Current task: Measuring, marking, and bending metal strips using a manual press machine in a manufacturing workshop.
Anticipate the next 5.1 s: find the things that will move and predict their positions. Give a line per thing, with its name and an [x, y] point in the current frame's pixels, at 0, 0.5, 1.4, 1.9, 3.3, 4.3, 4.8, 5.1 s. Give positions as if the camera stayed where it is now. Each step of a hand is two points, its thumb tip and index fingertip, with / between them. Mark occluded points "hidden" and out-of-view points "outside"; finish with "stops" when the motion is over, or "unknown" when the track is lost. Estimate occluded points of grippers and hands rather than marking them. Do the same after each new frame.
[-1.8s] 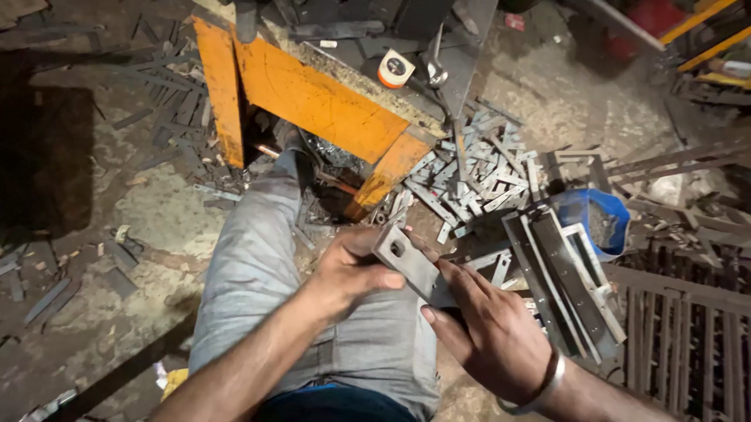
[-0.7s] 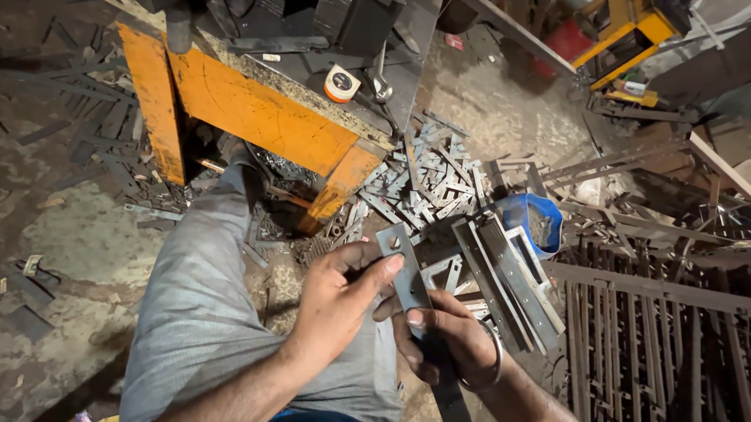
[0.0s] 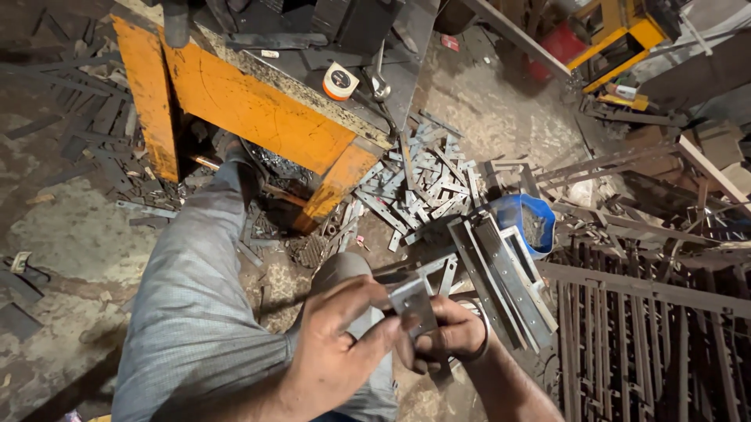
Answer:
flat steel strip with punched end hole: [422, 322] [415, 330] [405, 285] [515, 320] [434, 308] [452, 312] stops
left hand: [397, 322]/[394, 300] [391, 299]/[379, 293] [371, 263]/[377, 257] [386, 289]/[394, 282] [368, 308]/[393, 293] [351, 280]/[379, 285] [356, 280]/[378, 291] [353, 281]/[374, 293]
right hand: [427, 344]/[408, 350] [408, 330]/[385, 334] [398, 297]/[401, 284] [445, 290]/[449, 254] [422, 316]/[427, 269] [421, 322]/[423, 272] [408, 330]/[420, 275] [414, 331]/[418, 275]

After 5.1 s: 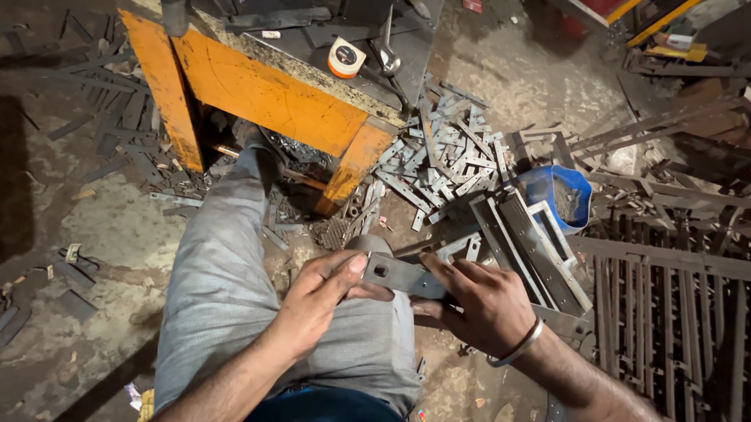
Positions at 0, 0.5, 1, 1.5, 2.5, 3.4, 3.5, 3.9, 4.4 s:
flat steel strip with punched end hole: [464, 295] [430, 291] [421, 288] [425, 302] [417, 280] [421, 276] [415, 281] [415, 288] [416, 287]
flat steel strip with small holes: hidden hidden hidden hidden hidden [480, 256] [471, 279] stops
left hand: [359, 263]/[382, 273] [359, 267]/[383, 275] [379, 300]/[388, 264] [364, 293]/[376, 265] [322, 241]/[329, 231] [327, 230]/[330, 224] [338, 232]/[340, 230] [343, 232]/[354, 227] [347, 239]/[357, 229]
right hand: [425, 310]/[427, 254] [409, 316]/[417, 264] [407, 315]/[411, 267] [423, 305]/[420, 295] [503, 255]/[484, 258] [467, 278]/[459, 263] [443, 328]/[438, 306] [432, 345]/[430, 343] [428, 343]/[428, 327]

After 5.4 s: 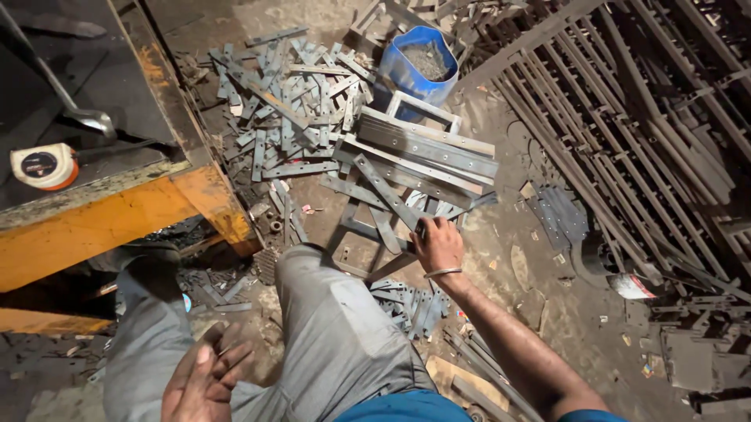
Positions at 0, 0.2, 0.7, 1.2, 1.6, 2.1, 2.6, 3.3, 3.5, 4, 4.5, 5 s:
flat steel strip with punched end hole: [408, 216] [392, 204] [376, 246] [376, 246] [376, 246] [376, 246] hidden hidden hidden hidden hidden hidden
left hand: [201, 354]/[219, 332] [198, 351]/[214, 331] [98, 381]/[120, 351] outside outside outside outside outside outside outside outside outside
right hand: [411, 234]/[421, 220] [414, 234]/[423, 212] [364, 248]/[364, 220] [369, 257]/[370, 230] [368, 249]/[371, 224] [131, 344]/[126, 306] outside outside outside outside outside outside

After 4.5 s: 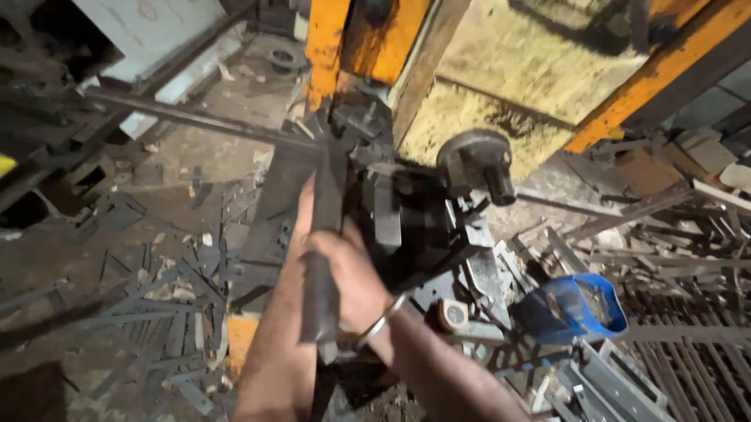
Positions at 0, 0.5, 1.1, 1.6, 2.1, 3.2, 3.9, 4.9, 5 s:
long dark pipe-handled wrench: [324, 234] [316, 230] [295, 247] [276, 254] [281, 245] [255, 238] [336, 256] [359, 243] [359, 243]
left hand: [324, 169]/[336, 167] [330, 174]/[334, 172] [328, 183]/[330, 171] [320, 184]/[327, 163] [325, 181]/[332, 167] [328, 184]/[329, 164] [325, 178]/[337, 168] [251, 257]/[224, 245] [249, 255]/[222, 247]
right hand: [307, 241]/[309, 224] [303, 235]/[301, 226] [281, 262]/[281, 234] [269, 282]/[270, 245] [281, 275]/[274, 240] [278, 314]/[269, 250] [322, 273]/[328, 249] [388, 415]/[398, 363] outside/[417, 377]

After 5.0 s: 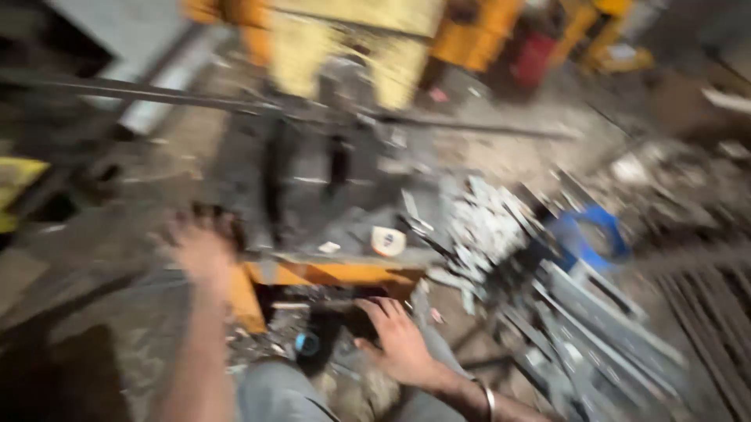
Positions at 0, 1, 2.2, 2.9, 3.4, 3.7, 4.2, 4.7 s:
flat steel strip with punched end hole: hidden [579, 353] [491, 308] [440, 111] [399, 96] stops
right hand: [364, 337]/[367, 295] [573, 350]/[581, 348] [510, 327]/[511, 287] [469, 128]/[472, 110] [415, 106]/[418, 88] [407, 104]/[409, 84] [403, 100]/[411, 85] [405, 101]/[401, 85]

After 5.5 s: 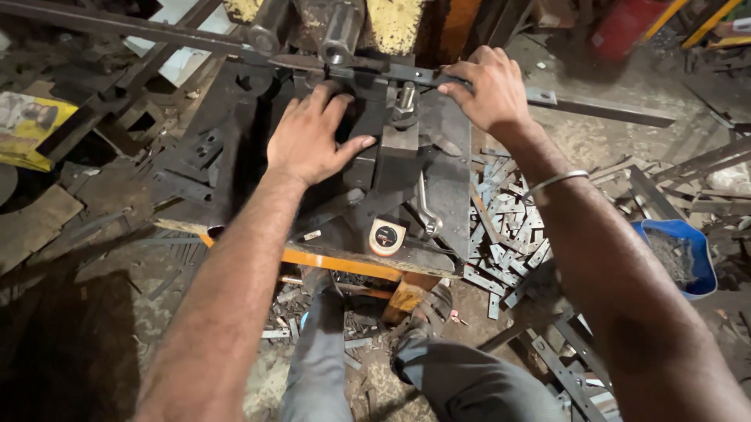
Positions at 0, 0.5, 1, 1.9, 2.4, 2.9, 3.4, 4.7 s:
flat steel strip with punched end hole: [444, 80] [440, 77] [440, 77] [488, 109] [530, 155] [521, 164] [519, 163] outside
left hand: [372, 141]/[344, 95] [373, 140]/[345, 111] [374, 139]/[343, 111] [368, 137]/[337, 107] [358, 145]/[328, 120] [358, 143]/[328, 119] [360, 144]/[330, 120] [465, 316]/[465, 304]
right hand: [440, 90]/[450, 71] [440, 88]/[447, 68] [440, 89]/[447, 68] [495, 118]/[489, 104] [536, 162]/[525, 144] [525, 172]/[517, 157] [523, 173]/[516, 154] outside

